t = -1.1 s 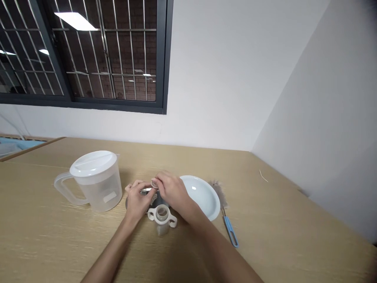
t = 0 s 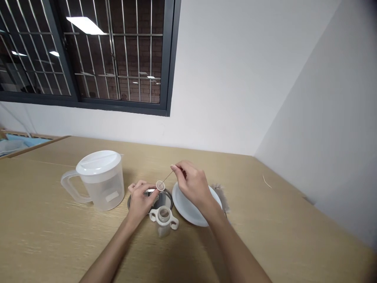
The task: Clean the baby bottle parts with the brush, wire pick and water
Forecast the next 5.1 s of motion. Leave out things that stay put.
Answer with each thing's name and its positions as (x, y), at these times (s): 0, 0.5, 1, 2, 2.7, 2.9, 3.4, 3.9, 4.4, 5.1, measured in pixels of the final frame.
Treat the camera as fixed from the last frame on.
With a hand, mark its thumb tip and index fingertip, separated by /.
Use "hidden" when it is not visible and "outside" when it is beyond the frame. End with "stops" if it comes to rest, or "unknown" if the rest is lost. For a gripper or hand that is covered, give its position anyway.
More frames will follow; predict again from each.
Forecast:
right hand: (176, 166)/(175, 174) (171, 167)/(171, 174) (169, 169)/(168, 175) (171, 168)/(170, 174) (169, 167)/(169, 175) (168, 168)/(169, 176) (160, 177)/(161, 183) (174, 166)/(173, 173) (173, 165)/(172, 174) (159, 177)/(160, 183)

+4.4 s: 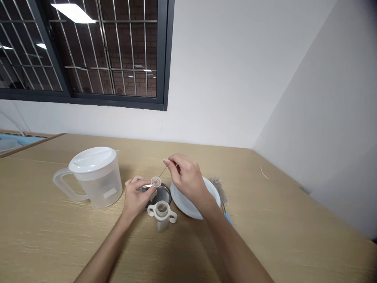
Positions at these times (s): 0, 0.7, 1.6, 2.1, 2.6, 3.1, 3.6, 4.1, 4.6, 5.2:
thin wire pick: (163, 171) hidden (163, 170) (161, 170) (159, 174) (161, 173) (171, 167) (179, 160) (181, 158) (184, 157)
left hand: (158, 185)/(157, 184) (154, 182)/(154, 182) (157, 183)/(156, 183) (156, 184)/(156, 184) (156, 183)/(156, 183) (158, 184)/(155, 185) (159, 186)/(156, 187) (151, 180)/(149, 180) (156, 190)/(156, 193) (156, 190)/(154, 195)
right hand: (169, 160)/(169, 169) (156, 173)/(156, 179) (171, 159)/(171, 167) (166, 159)/(166, 167) (160, 168)/(160, 174) (164, 165)/(165, 173) (179, 155)/(180, 163) (198, 146)/(199, 155) stops

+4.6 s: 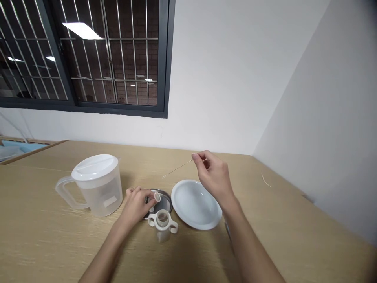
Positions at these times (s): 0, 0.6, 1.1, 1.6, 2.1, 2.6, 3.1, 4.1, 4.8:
thin wire pick: (181, 166) (184, 165) (184, 169) (183, 171) (199, 182) (207, 213) (198, 205) stops
baby bottle with white handles: (163, 225) (163, 225) (163, 225) (163, 225) (163, 225) (163, 225) (163, 225) (151, 199) (144, 192)
bottle brush with blue handle: (226, 223) (226, 223) (226, 223) (226, 223) (226, 223) (226, 223) (234, 224) (240, 211) (185, 199)
left hand: (157, 198)/(156, 201) (157, 198)/(155, 203) (151, 188)/(151, 193) (146, 184)/(143, 198) (146, 185)/(143, 198) (153, 189)/(151, 200) (151, 229)/(153, 209) (154, 206)/(150, 193) (141, 194)/(143, 186)
right hand: (195, 155)/(197, 163) (197, 154)/(198, 163) (192, 159)/(192, 167) (187, 164)/(185, 170) (205, 176)/(203, 181) (219, 231)/(214, 215) (232, 235)/(236, 233) (244, 220)/(238, 218) (200, 204)/(194, 200)

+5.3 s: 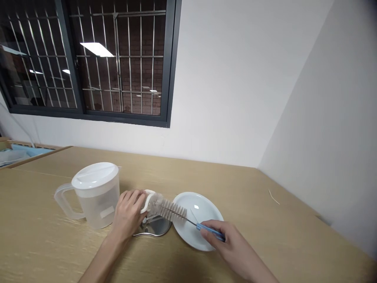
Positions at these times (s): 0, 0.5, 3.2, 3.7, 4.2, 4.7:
right hand: (200, 227)/(196, 231) (200, 232)/(196, 237) (209, 231)/(198, 219) unknown

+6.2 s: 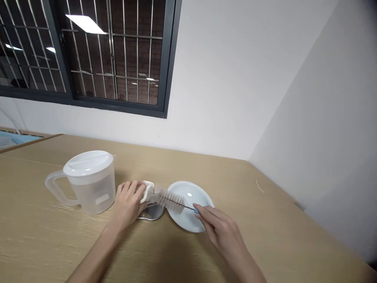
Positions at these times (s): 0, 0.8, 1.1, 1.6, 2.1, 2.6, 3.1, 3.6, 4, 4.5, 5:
baby bottle with white handles: (145, 193) (143, 190) (147, 192) (144, 191) (139, 195) (163, 185) (180, 189) (181, 195) (182, 196) (170, 186) (145, 234)
bottle brush with blue handle: (184, 206) (219, 185) (220, 196) (217, 198) (218, 201) (216, 200) stops
left hand: (143, 195)/(146, 186) (147, 193)/(145, 181) (150, 192)/(142, 175) (147, 188)/(146, 181) (139, 181)/(143, 181) (177, 191)/(172, 179) (187, 202)/(189, 189) (182, 206)/(184, 195) (184, 206)/(185, 195) (185, 191)/(176, 171) (151, 238)/(142, 211)
right hand: (201, 215)/(193, 207) (227, 195)/(225, 191) (230, 201)/(228, 201) (225, 206)/(225, 212) (225, 207)/(225, 212) (226, 207)/(227, 211) (230, 208)/(229, 210) (229, 208)/(229, 210) (229, 209)/(229, 211) (228, 209)/(228, 212) (226, 209)/(227, 214)

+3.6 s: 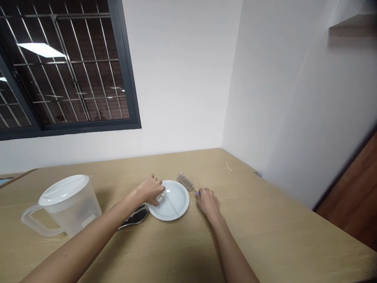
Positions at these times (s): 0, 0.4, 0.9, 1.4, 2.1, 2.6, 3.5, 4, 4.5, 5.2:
baby bottle with white handles: (158, 194) (159, 195) (139, 189) (126, 236) (132, 237) stops
left hand: (157, 203)/(159, 194) (159, 203)/(160, 194) (146, 189)/(141, 176) (127, 235)/(120, 217) (131, 239)/(126, 222) (132, 240)/(127, 222) (76, 192)/(80, 205) (110, 181)/(110, 183) (114, 196)/(115, 198) (127, 205)/(128, 204)
right hand: (198, 194)/(200, 195) (198, 194)/(200, 196) (198, 195)/(200, 196) (196, 195)/(198, 199) (196, 197)/(198, 200) (196, 198)/(198, 200) (195, 192)/(198, 196) (197, 190)/(198, 194) (186, 187)/(187, 189) (179, 189)/(181, 192)

